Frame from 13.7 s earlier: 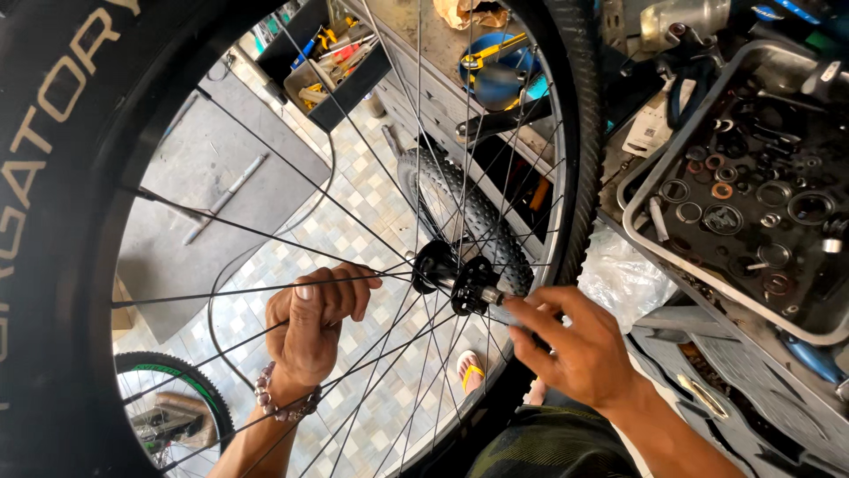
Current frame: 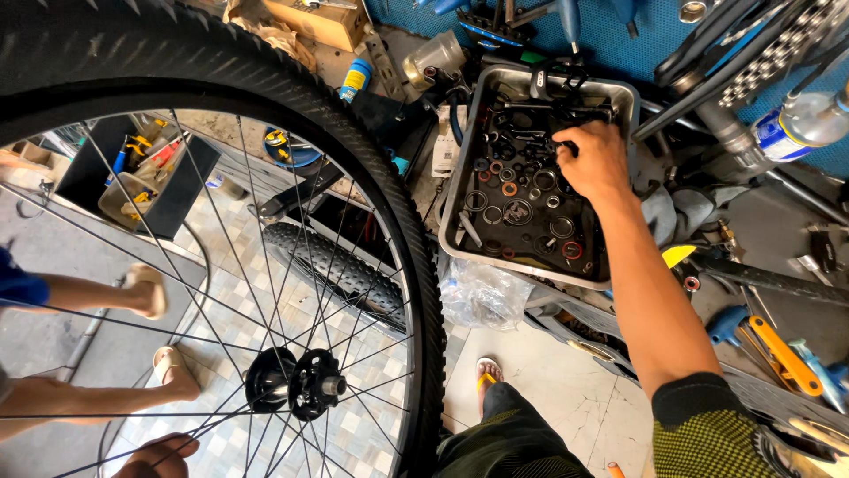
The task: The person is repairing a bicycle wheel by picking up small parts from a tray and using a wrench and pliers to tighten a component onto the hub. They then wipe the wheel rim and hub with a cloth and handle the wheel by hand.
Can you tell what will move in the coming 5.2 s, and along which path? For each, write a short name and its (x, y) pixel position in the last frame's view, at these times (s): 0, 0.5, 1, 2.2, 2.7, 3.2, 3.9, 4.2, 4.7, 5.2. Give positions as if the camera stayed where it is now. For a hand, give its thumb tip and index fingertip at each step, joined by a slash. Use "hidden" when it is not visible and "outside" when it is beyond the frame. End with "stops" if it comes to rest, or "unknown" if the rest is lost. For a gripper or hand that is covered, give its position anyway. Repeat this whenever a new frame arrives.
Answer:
black spoked bicycle wheel with Purgatory tire: hidden hidden (289, 382) (301, 374) (309, 360) stops
small dark axle nut: hidden (518, 144) (449, 254) (347, 367) (341, 369) (342, 368) (345, 371) (347, 369) (352, 367) hidden
right hand: (561, 149)/(557, 138) (514, 144)/(520, 143) (465, 257)/(459, 242) (351, 397)/(341, 362) (360, 381)/(340, 360) (361, 382)/(342, 364) (335, 388)/(363, 353) (345, 374)/(382, 359) (348, 387)/(361, 355) (334, 370)/(367, 360)

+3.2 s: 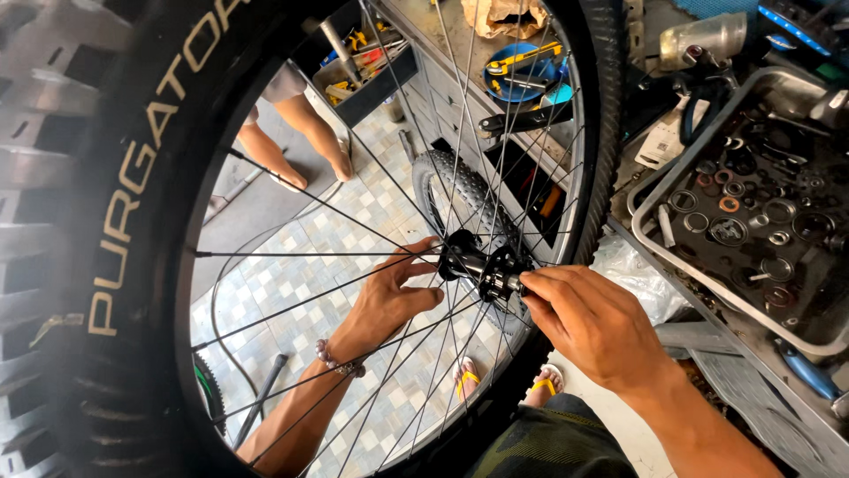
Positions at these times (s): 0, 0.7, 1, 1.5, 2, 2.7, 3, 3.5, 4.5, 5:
right hand: (528, 304)/(529, 278) (513, 295)/(545, 279) (510, 291)/(548, 295) (516, 302)/(539, 281) (507, 282)/(541, 288) (509, 296)/(539, 277) (512, 289)/(540, 278) (516, 292)/(537, 278) (518, 289)/(538, 272) (510, 273)/(541, 280)

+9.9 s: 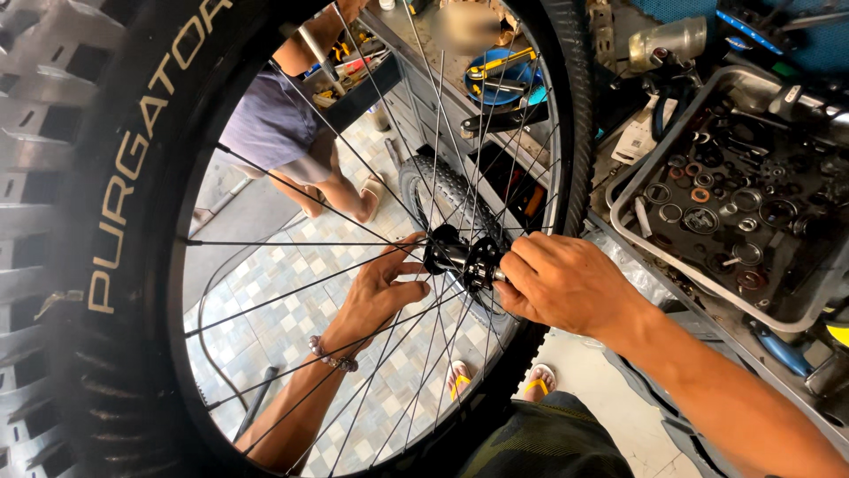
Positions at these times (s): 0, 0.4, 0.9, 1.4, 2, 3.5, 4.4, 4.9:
black spoked bicycle wheel with Purgatory tire: (463, 258) (464, 258) (464, 260) (466, 263) (467, 262) (465, 261) (450, 254) (433, 259)
small dark axle nut: (503, 275) (506, 273) (507, 277) (508, 281) (515, 281) hidden hidden (468, 276)
left hand: (422, 290)/(425, 242) (423, 291)/(424, 237) (426, 291)/(416, 243) (426, 293)/(420, 246) (427, 294)/(419, 245) (425, 294)/(415, 240) (412, 286)/(407, 237) (401, 288)/(399, 244)
right hand: (501, 277)/(523, 274) (498, 283)/(520, 274) (508, 285)/(505, 266) (503, 280)/(513, 263) (499, 286)/(518, 269) (499, 281)/(528, 284) (485, 276)/(520, 280) (711, 200)/(719, 189)

